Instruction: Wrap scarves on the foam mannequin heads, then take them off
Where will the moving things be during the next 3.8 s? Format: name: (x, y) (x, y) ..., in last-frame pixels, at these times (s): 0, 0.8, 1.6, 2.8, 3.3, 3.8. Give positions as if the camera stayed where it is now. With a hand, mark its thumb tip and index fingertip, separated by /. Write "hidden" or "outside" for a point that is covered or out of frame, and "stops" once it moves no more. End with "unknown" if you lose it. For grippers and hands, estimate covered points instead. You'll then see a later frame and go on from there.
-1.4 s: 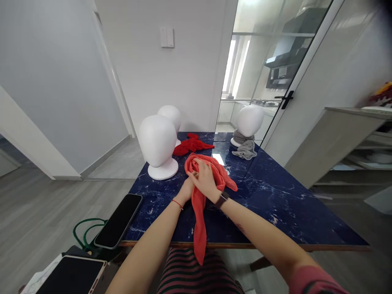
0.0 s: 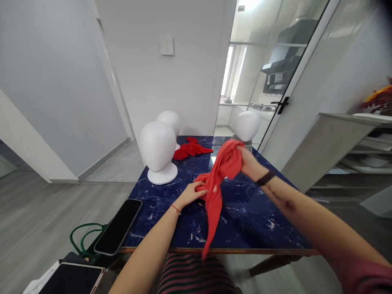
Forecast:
coral red scarf: (217, 178) (198, 162) stops
grey scarf: (246, 145) (246, 145) (246, 145) hidden hidden (220, 194)
white foam mannequin head: (247, 127) (247, 127) (247, 127) hidden hidden (217, 155)
left hand: (207, 190)/(208, 188) (196, 183)/(196, 171) (196, 182)/(196, 186) (201, 186)/(201, 192) (201, 182)/(204, 183) (200, 185)/(197, 170)
right hand: (234, 143)/(229, 151) (193, 173)/(194, 166) (213, 166)/(211, 171) unknown

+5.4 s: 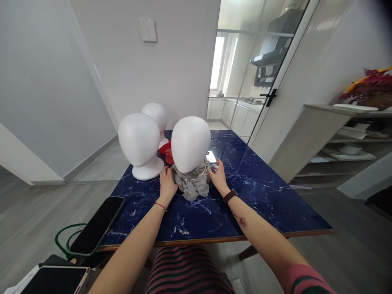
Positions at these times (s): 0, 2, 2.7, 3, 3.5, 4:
grey scarf: (192, 183) (161, 226) (223, 177) (221, 152) (176, 171) (216, 183)
left hand: (174, 180)/(175, 169) (173, 181)/(176, 172) (172, 180)/(175, 165) (171, 180)/(175, 167) (171, 178)/(172, 170) (167, 178)/(167, 165)
right hand: (208, 169)/(214, 160) (197, 218)/(186, 223) (222, 185)/(223, 175) (226, 130)/(224, 136) (207, 163)/(190, 154) (217, 187)/(219, 175)

